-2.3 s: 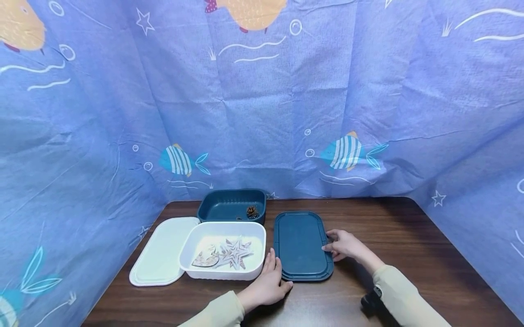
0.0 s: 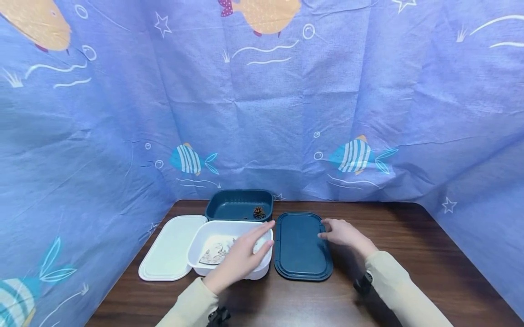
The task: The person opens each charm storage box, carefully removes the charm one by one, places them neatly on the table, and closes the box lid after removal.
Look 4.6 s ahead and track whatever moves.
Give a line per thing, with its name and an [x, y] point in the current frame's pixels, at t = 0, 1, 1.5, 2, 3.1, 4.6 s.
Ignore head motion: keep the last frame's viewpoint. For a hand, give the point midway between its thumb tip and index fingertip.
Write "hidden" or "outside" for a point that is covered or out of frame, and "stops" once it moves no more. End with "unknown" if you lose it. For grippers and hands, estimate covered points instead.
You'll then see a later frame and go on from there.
left hand: [274, 234] [212, 239] [206, 249] stops
right hand: [321, 230] [288, 201] [267, 201] [252, 214] [242, 244] [245, 253]

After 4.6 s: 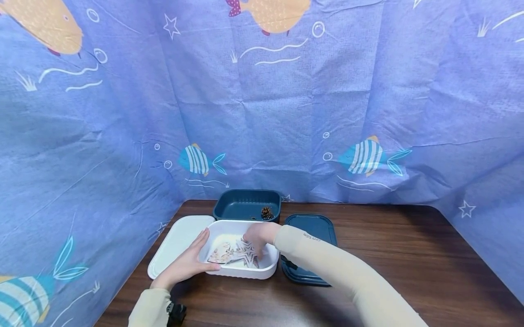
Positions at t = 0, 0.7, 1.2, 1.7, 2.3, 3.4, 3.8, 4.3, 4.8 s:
white five-pointed star charm: [246, 249] [248, 248] [246, 237] [250, 216] [271, 201] [340, 192] [357, 200] [364, 210] [358, 214]
right hand: [252, 255] [252, 251] [248, 238] [253, 222] [276, 205] [346, 197] [363, 205] [372, 216] [365, 222]

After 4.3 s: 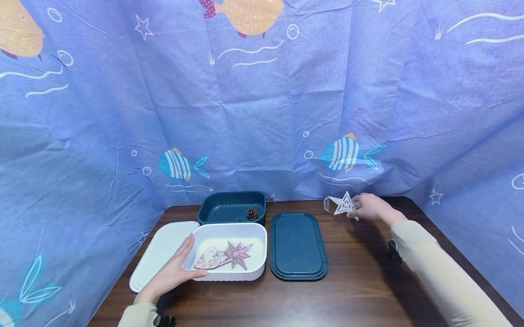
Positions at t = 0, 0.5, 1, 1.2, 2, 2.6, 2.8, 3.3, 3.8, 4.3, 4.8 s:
white five-pointed star charm: [345, 204] [339, 208] [334, 213] [335, 214] stops
right hand: [352, 210] [346, 216] [343, 218] [342, 220] [343, 221] [341, 220] [340, 220] [334, 210] [308, 196] [271, 193] [239, 207]

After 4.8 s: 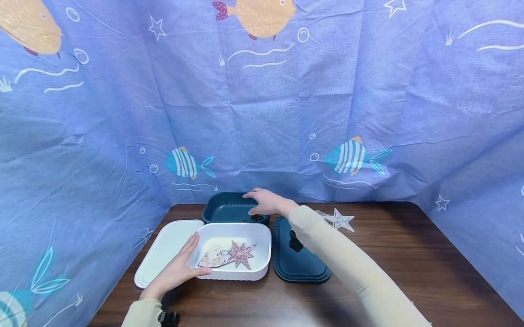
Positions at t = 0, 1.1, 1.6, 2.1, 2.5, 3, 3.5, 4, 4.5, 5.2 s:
pink glitter star charm: [240, 253] [240, 253] [240, 254] [238, 256] [238, 257] [238, 256] [239, 254] [240, 251] [245, 239] [277, 217]
right hand: [245, 206] [228, 245] [233, 257] [235, 265] [235, 266] [236, 264] [237, 259] [239, 253] [240, 241] [275, 215]

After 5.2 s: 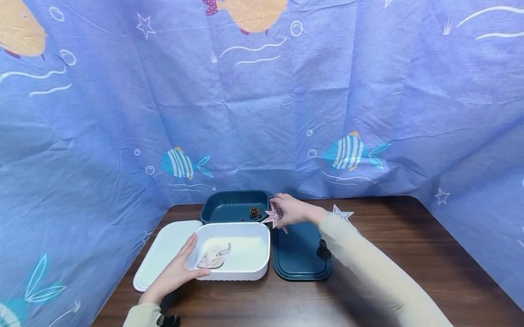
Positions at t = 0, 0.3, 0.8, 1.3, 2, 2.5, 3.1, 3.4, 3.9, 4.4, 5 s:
pink glitter star charm: [275, 216] [296, 210] [330, 210] [347, 222] [348, 240] stops
right hand: [273, 214] [294, 209] [330, 209] [346, 221] [346, 239] [345, 243] [345, 241] [344, 240] [344, 240] stops

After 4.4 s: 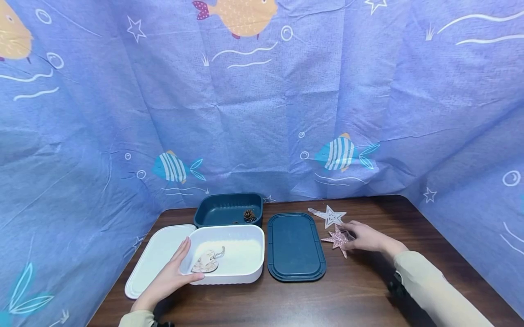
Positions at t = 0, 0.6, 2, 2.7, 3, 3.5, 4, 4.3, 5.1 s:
right hand: [341, 238] [341, 240] [337, 228] [304, 209] [285, 206] [259, 204] [234, 207] [221, 212] [204, 251]

